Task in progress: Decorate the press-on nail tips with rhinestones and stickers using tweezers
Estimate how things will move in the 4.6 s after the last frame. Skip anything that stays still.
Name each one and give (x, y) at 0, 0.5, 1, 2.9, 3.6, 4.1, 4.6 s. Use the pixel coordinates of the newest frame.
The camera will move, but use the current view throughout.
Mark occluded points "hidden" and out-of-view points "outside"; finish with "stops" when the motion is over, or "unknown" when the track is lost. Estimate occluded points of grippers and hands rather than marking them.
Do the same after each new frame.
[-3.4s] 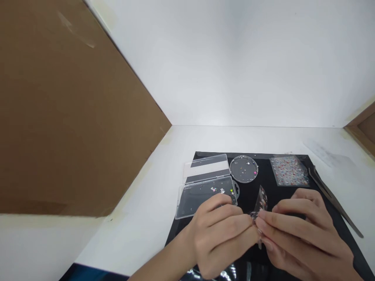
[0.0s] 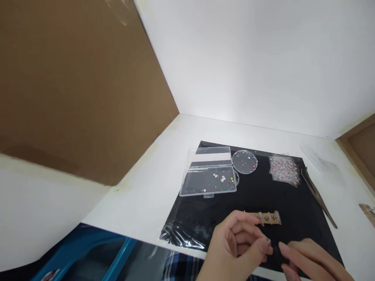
small white nail sticker: (269, 243) (258, 238) (250, 234) hidden hidden (251, 217) (246, 217)

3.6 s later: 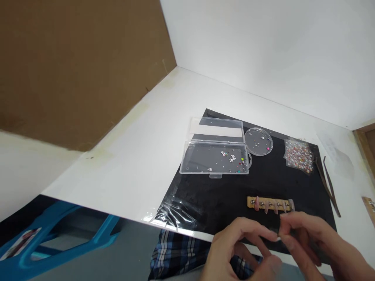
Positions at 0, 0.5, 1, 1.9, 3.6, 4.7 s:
small white nail sticker: hidden (266, 205) (260, 204) (260, 202) (296, 206) (291, 204)

